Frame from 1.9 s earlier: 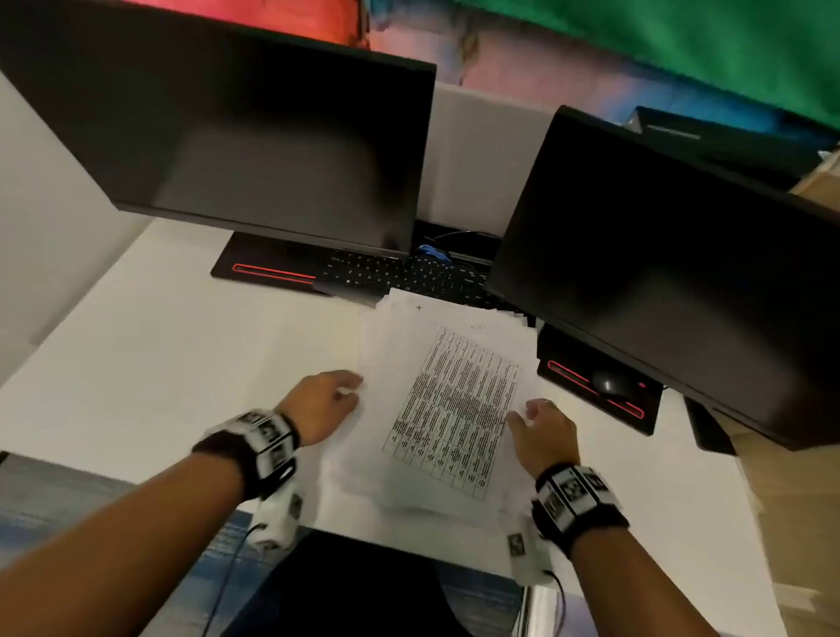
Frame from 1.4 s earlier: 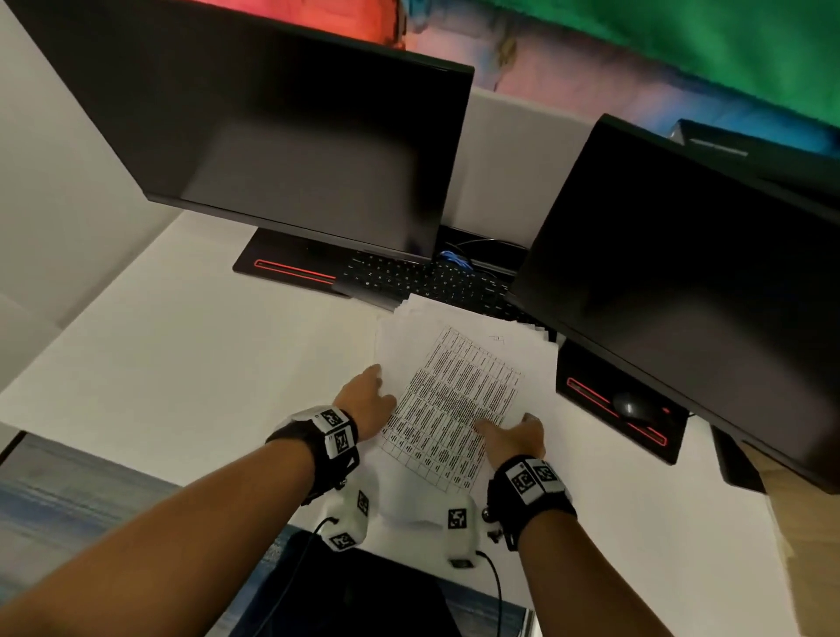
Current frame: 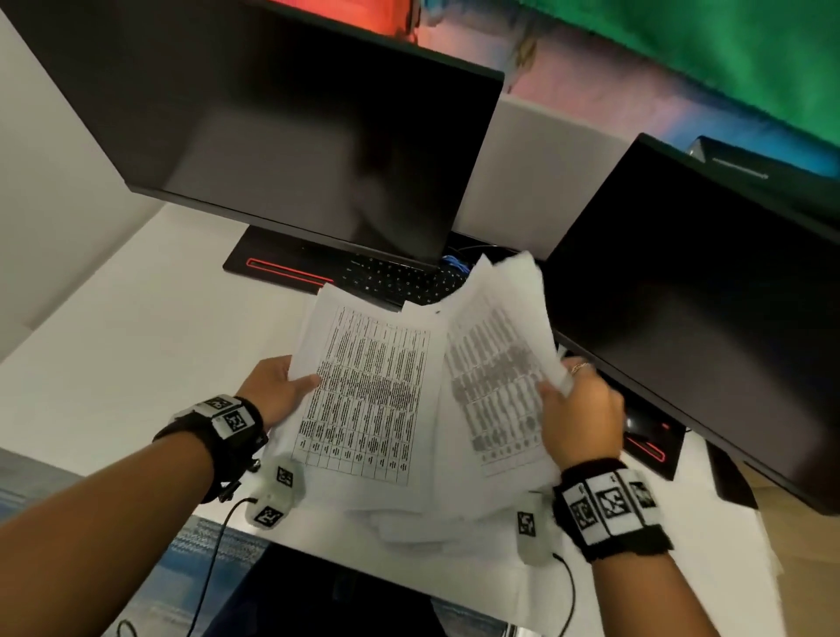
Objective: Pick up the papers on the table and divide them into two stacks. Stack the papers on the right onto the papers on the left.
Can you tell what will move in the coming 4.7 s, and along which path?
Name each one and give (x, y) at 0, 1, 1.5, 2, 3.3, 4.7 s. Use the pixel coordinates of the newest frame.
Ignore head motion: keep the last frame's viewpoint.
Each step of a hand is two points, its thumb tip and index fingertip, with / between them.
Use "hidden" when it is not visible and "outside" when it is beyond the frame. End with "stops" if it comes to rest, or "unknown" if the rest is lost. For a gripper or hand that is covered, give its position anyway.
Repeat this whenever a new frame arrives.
stack of printed papers: (365, 397) (382, 385) (367, 386) (346, 387) (366, 399) (421, 348)
smaller stack of printed papers: (496, 381) (496, 421) (497, 382) (445, 377) (538, 364) (439, 466)
left hand: (322, 372)/(318, 381) (337, 378)/(329, 364) (320, 387)/(308, 373) (328, 352)/(333, 377) (321, 392)/(315, 370) (372, 351)/(354, 320)
right hand: (543, 381)/(556, 370) (475, 442)/(551, 421) (527, 383)/(538, 378) (477, 374)/(517, 355) (617, 341)/(614, 335) (465, 353)/(505, 322)

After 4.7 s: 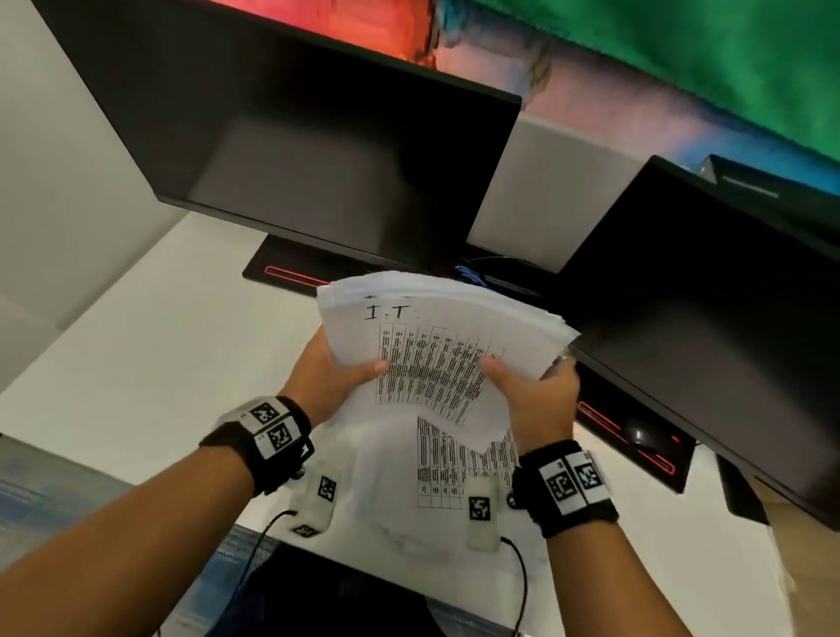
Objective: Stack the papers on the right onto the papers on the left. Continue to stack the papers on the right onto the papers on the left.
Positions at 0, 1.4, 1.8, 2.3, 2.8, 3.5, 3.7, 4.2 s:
stack of printed papers: (436, 357) (345, 406) (338, 400) (383, 415) (360, 403) (341, 407) (341, 415) (341, 414)
smaller stack of printed papers: (453, 473) (448, 375) (420, 372) (520, 406) (491, 426) (491, 415) (479, 414) (495, 348)
left hand: (389, 359)/(371, 328) (319, 389)/(306, 401) (321, 355)/(309, 380) (335, 354)/(327, 376) (323, 379)/(311, 367) (304, 379)/(288, 371) (301, 390)/(287, 377) (294, 391)/(290, 379)
right hand: (479, 363)/(518, 334) (473, 376)/(492, 353) (452, 376)/(461, 354) (437, 404)/(459, 366) (505, 441)/(546, 434) (488, 440)/(532, 435) (462, 437)/(518, 434) (506, 361)/(525, 364)

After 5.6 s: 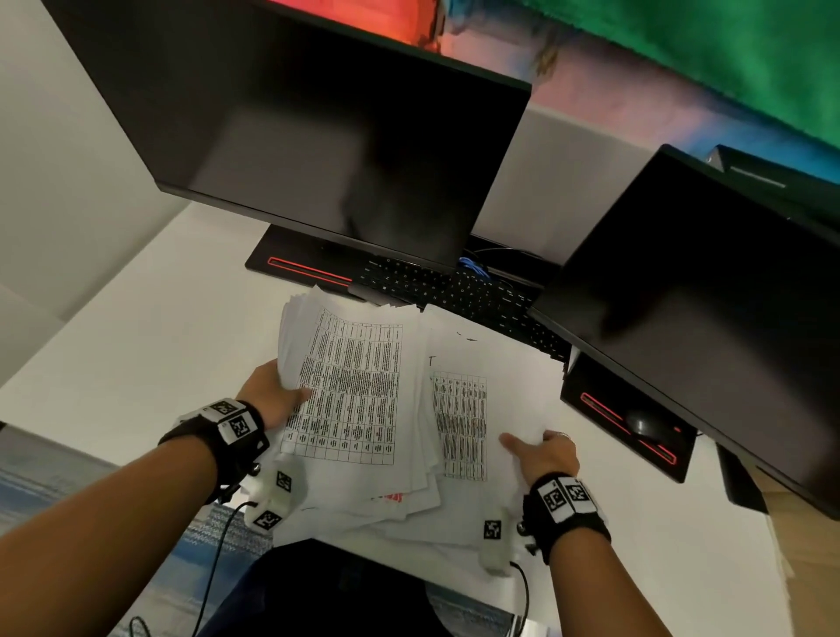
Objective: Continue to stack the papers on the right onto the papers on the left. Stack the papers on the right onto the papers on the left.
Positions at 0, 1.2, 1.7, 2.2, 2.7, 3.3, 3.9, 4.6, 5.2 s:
stack of printed papers: (352, 401) (382, 403) (359, 385) (409, 310) (399, 316) (358, 398) (309, 357) (376, 399) (368, 399)
smaller stack of printed papers: (483, 423) hidden (496, 382) (496, 382) (453, 435) (481, 418) (444, 344) (498, 405) (530, 315)
left hand: (308, 391)/(300, 380) (286, 337)/(296, 371) (314, 368)/(310, 344) (338, 319)/(319, 290) (343, 323)/(343, 323) (323, 382)/(306, 401) (315, 393)/(308, 406) (321, 392)/(314, 387) (311, 393)/(305, 391)
right hand: (505, 435)/(546, 438) (453, 397)/(474, 383) (421, 396)/(464, 374) (457, 331)/(491, 290) (458, 415)/(533, 413) (501, 424)/(539, 408) (511, 326)/(540, 301) (477, 427)/(540, 418) (542, 344)/(566, 326)

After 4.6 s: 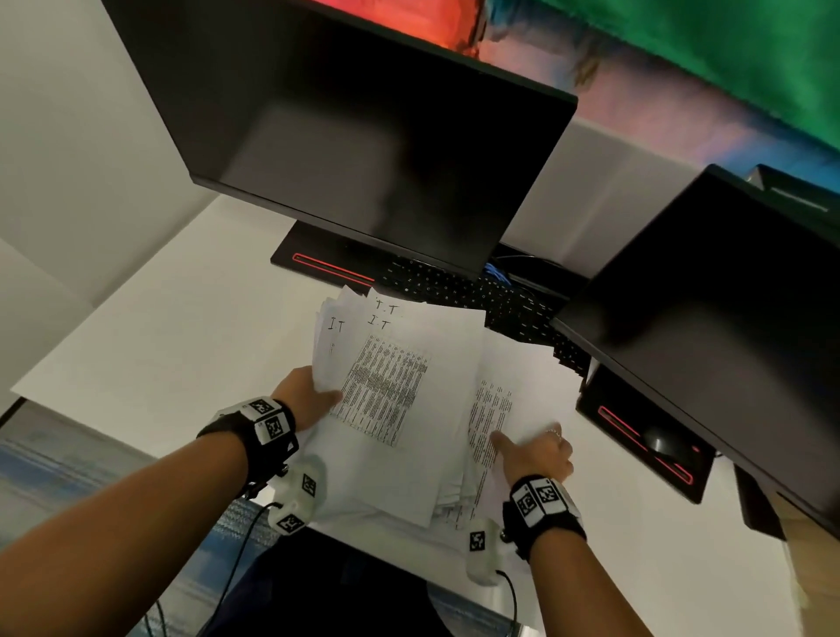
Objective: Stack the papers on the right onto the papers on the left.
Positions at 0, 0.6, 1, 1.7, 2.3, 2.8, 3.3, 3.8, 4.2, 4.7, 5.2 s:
stack of printed papers: (394, 401) (386, 400) (330, 360) (391, 400) (387, 401) (384, 400) (366, 402) (398, 403) (388, 401) stops
smaller stack of printed papers: (514, 414) (559, 328) (433, 381) (519, 433) (516, 428) (509, 424) (553, 340) (535, 404) (519, 414) (518, 418) (595, 334)
left hand: (340, 391)/(333, 385) (331, 391)/(325, 388) (331, 377)/(335, 393) (342, 381)/(338, 381) (339, 383)/(336, 380) (333, 382)/(330, 379) (333, 383)/(328, 381) (331, 361)/(329, 382) (337, 387)/(323, 383) stops
right hand: (493, 434)/(556, 429) (571, 357)/(596, 341) (481, 376)/(498, 364) (513, 439)/(566, 439) (515, 439)/(568, 437) (500, 438)/(528, 441) (577, 339)/(597, 312) (469, 407)/(483, 393) (522, 432)/(563, 449) (525, 433)/(551, 438) (609, 333)/(632, 309)

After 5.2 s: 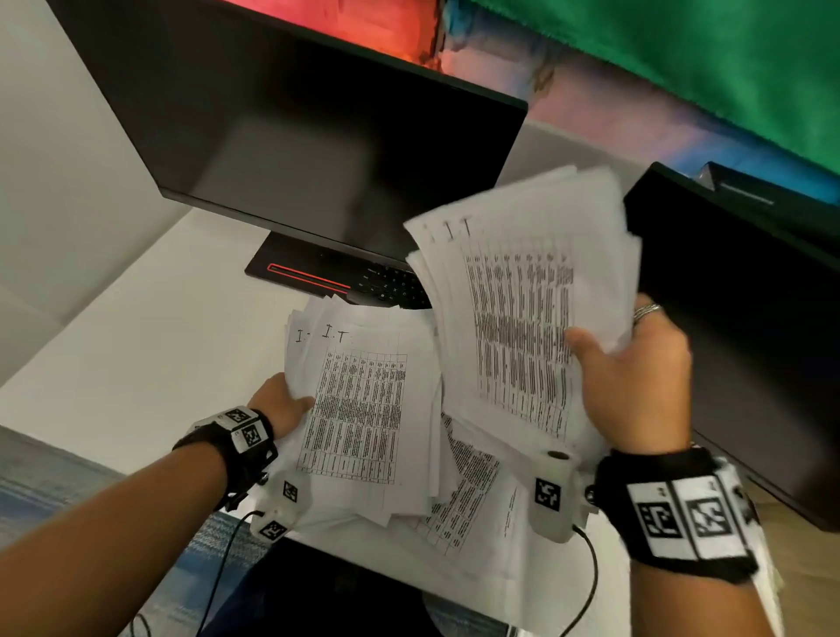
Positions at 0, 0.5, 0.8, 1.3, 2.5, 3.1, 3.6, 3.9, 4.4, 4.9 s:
stack of printed papers: (362, 410) (342, 412) (379, 402) (413, 321) (411, 332) (409, 359) (409, 336) (387, 410) (394, 411) (387, 407)
smaller stack of printed papers: (528, 322) (403, 372) (410, 473) (410, 473) (410, 473) (410, 473) (410, 473) (410, 473) (410, 473) (497, 440)
left hand: (310, 398)/(303, 393) (306, 366)/(310, 405) (341, 380)/(320, 378) (319, 311)/(321, 275) (307, 265)/(307, 247) (360, 357)/(342, 333) (344, 329)/(337, 344) (329, 393)/(324, 407) (341, 417)/(329, 406) (326, 412)/(320, 395)
right hand: (570, 326)/(590, 302) (469, 375)/(482, 357) (434, 392)/(470, 372) (463, 339)/(481, 323) (452, 353)/(472, 339) (439, 372)/(477, 334) (453, 345)/(468, 337) (438, 412)/(437, 409) (460, 418)/(488, 411) (498, 443)/(563, 467)

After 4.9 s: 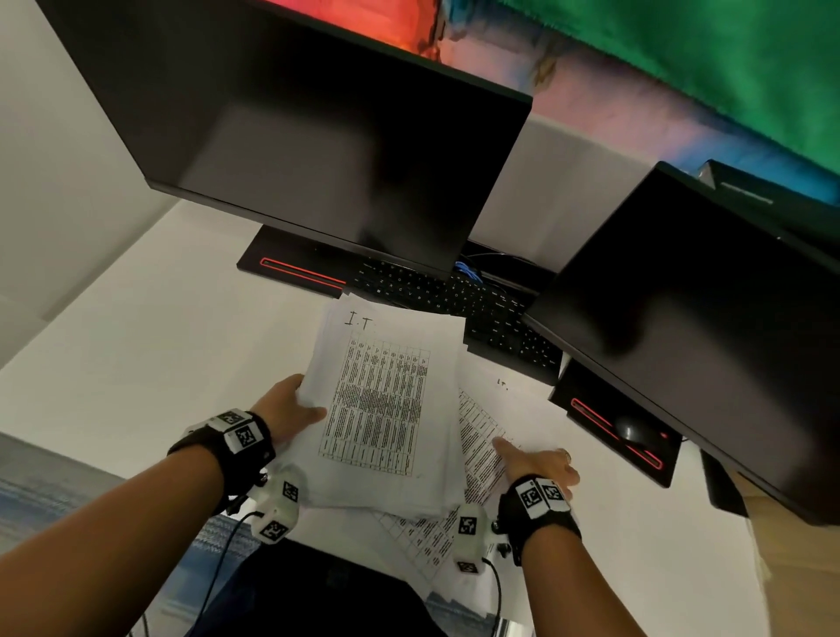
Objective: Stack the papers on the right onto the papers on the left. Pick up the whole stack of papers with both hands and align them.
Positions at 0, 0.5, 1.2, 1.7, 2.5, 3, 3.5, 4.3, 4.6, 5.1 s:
stack of printed papers: (383, 405) (359, 399) (387, 429) (395, 432) (450, 357) (447, 347) (456, 350) (449, 343) stops
smaller stack of printed papers: (501, 447) (519, 366) hidden hidden hidden hidden hidden hidden hidden hidden
left hand: (322, 411)/(316, 393) (301, 403)/(297, 382) (330, 373)/(314, 381) (363, 382)/(358, 372) (407, 323)/(359, 280) (385, 274)/(371, 252) (389, 259)/(393, 261) (389, 250)/(382, 236) (385, 248)/(383, 241) (393, 240)/(393, 242)
right hand: (495, 440)/(558, 463) (550, 354)/(568, 346) (452, 404)/(476, 390) (436, 409)/(495, 397) (495, 374)/(554, 324) (527, 330)/(558, 307) (563, 335)/(562, 331) (548, 332)/(562, 324) (551, 339)/(570, 324) (568, 337)/(575, 327)

